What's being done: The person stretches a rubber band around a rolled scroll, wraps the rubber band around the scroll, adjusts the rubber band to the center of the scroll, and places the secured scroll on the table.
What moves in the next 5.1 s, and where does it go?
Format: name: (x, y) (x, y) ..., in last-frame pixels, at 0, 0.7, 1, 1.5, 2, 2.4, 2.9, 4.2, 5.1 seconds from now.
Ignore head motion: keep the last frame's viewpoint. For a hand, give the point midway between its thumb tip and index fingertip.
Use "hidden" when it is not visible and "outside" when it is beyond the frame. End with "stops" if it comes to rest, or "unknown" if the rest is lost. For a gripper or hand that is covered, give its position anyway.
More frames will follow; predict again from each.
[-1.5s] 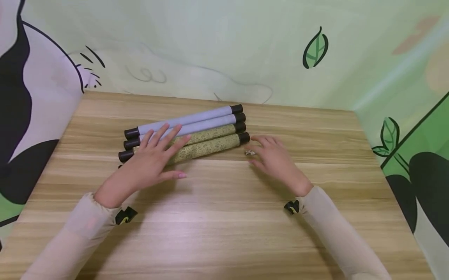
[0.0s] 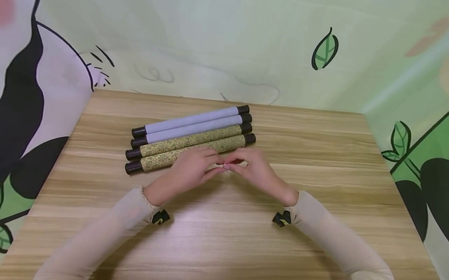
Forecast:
white rubber band: (226, 167) (227, 173) (225, 178) (230, 170) (229, 178) (233, 175) (232, 194) (250, 165) (260, 152)
left hand: (222, 165) (218, 174) (215, 182) (220, 184) (216, 161) (230, 198) (223, 187) (196, 148) (195, 150)
right hand: (222, 164) (232, 169) (231, 168) (236, 159) (224, 184) (225, 160) (223, 185) (239, 162) (248, 150)

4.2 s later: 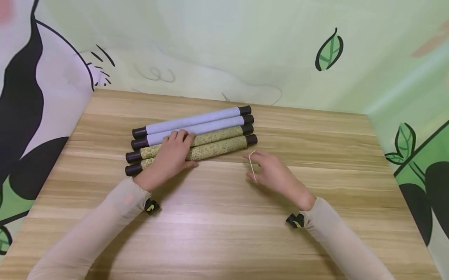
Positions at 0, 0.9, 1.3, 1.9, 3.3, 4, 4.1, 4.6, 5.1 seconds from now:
green-gold patterned scroll: (192, 149) (190, 152) (196, 151) (201, 157) (203, 170) (191, 161) (192, 159) (198, 155) (204, 162)
white rubber band: (252, 166) (261, 153) (267, 149) (268, 152) (263, 178) (261, 162) (264, 159) stops
left hand: (196, 149) (196, 151) (199, 150) (202, 156) (201, 166) (195, 161) (194, 159) (193, 155) (198, 162)
right hand: (241, 163) (249, 151) (252, 145) (250, 148) (261, 163) (249, 151) (251, 151) (267, 147) (259, 147)

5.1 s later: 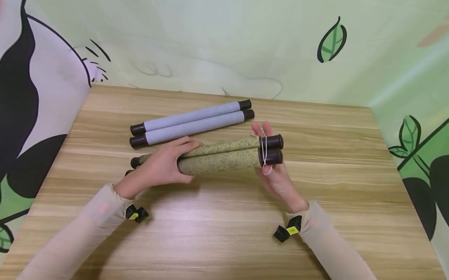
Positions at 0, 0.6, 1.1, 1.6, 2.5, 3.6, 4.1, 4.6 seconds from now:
green-gold patterned scroll: (203, 159) (196, 164) (191, 161) (191, 159) (191, 159) (191, 159) (192, 158) (206, 163)
white rubber band: (265, 154) (263, 176) (260, 178) (264, 174) (251, 172) (244, 174) (245, 167) (250, 177)
left hand: (198, 159) (193, 161) (193, 161) (195, 159) (197, 159) (199, 159) (200, 158) (209, 162)
right hand: (259, 143) (259, 159) (257, 172) (259, 155) (243, 165) (233, 166) (244, 163) (235, 167)

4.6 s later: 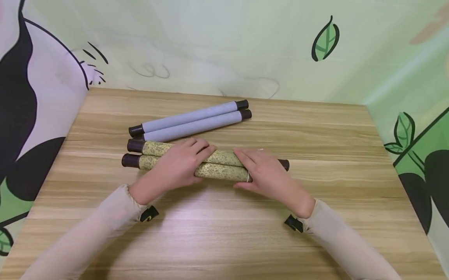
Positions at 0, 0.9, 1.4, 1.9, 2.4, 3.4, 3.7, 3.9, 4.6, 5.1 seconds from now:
green-gold patterned scroll: (205, 163) (215, 157) (213, 157) (214, 156) (219, 160) (223, 161) (217, 158) (221, 159) (222, 162) (223, 161)
white rubber band: (248, 176) (255, 160) (254, 162) (250, 161) (246, 171) (240, 168) (234, 158) (237, 160) (230, 161) (229, 161)
left hand: (207, 161) (199, 158) (199, 159) (199, 158) (203, 160) (204, 160) (199, 158) (202, 158) (203, 160) (205, 159)
right hand: (233, 165) (247, 159) (243, 159) (241, 159) (231, 162) (227, 163) (236, 157) (231, 159) (231, 161) (235, 160)

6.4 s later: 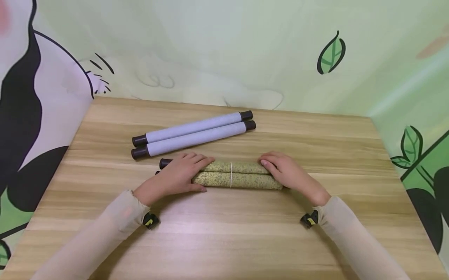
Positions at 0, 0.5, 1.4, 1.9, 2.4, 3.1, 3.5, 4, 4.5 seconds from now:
white rubber band: hidden (265, 153) (210, 142) (227, 160) (229, 172) (233, 175) (233, 169) (229, 171) (228, 171)
left hand: (210, 171) (214, 163) (213, 147) (218, 158) (218, 177) (222, 184) (227, 170) (220, 169) (222, 171)
right hand: (255, 159) (254, 152) (234, 164) (230, 163) (230, 162) (233, 169) (231, 169) (233, 173) (226, 164)

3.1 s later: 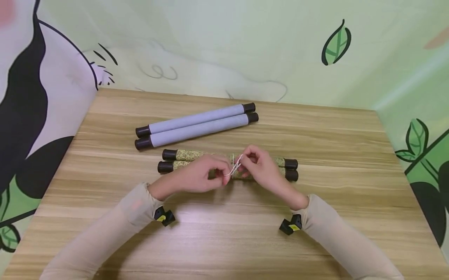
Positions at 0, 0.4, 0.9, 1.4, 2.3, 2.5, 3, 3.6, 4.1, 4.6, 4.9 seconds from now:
white rubber band: (235, 166) (235, 161) (231, 163) (230, 163) (229, 163) (233, 167) (237, 167) (252, 150) (262, 149) (269, 146) (274, 139)
left hand: (224, 176) (229, 162) (222, 160) (224, 163) (220, 163) (222, 165) (228, 171) (206, 137) (186, 129) (185, 132) (185, 128)
right hand: (234, 161) (233, 161) (235, 165) (228, 156) (235, 162) (229, 170) (221, 163) (239, 149) (251, 148) (257, 145) (262, 138)

